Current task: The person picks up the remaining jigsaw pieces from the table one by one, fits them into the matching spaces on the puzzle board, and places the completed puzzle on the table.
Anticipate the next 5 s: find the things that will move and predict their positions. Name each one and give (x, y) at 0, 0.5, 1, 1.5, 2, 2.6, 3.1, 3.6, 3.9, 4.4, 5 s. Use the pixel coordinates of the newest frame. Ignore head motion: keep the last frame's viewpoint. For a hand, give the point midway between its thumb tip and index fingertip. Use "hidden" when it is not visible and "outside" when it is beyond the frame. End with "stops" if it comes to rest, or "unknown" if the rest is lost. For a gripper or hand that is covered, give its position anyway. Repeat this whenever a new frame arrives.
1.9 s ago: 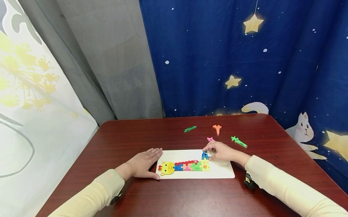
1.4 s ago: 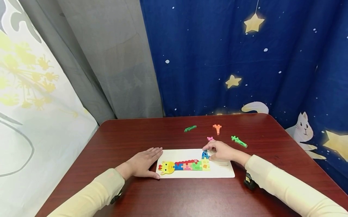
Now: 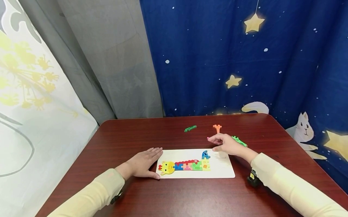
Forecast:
right hand: (208, 146) (212, 141) (215, 141) (216, 143) (216, 144) (215, 144) (215, 144) (216, 143) (215, 143) (216, 142) (218, 141)

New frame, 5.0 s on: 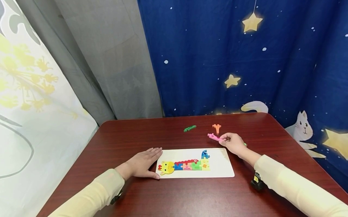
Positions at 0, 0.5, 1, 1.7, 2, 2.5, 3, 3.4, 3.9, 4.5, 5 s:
pink leg puzzle piece: (215, 138) (216, 139) (217, 143) (218, 149) (218, 152) (217, 157) (217, 162) (217, 164) (218, 166) stops
right hand: (217, 141) (219, 142) (220, 146) (221, 152) (221, 155) (219, 160) (220, 165) (220, 167) (220, 168) stops

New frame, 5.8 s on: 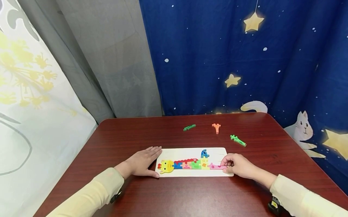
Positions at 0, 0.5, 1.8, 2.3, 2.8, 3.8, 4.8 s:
right hand: (220, 170) (219, 169) (220, 155) (225, 147) (233, 141) (241, 142) (240, 145)

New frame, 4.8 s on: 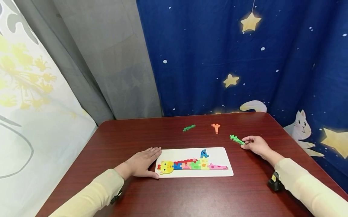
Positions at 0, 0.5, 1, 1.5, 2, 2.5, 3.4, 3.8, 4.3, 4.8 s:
light green leg puzzle piece: (238, 140) (238, 141) (238, 141) (238, 140) (238, 139) (235, 138) (229, 136) (225, 138) (220, 141) (218, 145)
right hand: (240, 145) (239, 145) (239, 145) (240, 144) (240, 143) (237, 142) (232, 140) (228, 141) (224, 144) (221, 148)

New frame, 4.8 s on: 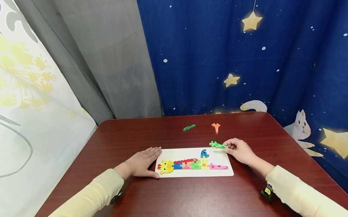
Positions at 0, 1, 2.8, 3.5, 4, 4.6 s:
light green leg puzzle piece: (219, 145) (216, 155) (216, 160) stops
right hand: (221, 148) (219, 157) (219, 162) stops

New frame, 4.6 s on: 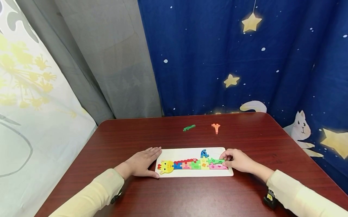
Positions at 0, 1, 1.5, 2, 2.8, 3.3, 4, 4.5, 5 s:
right hand: (219, 163) (219, 164) (219, 163) (219, 163) (219, 148) (219, 135) (216, 130) stops

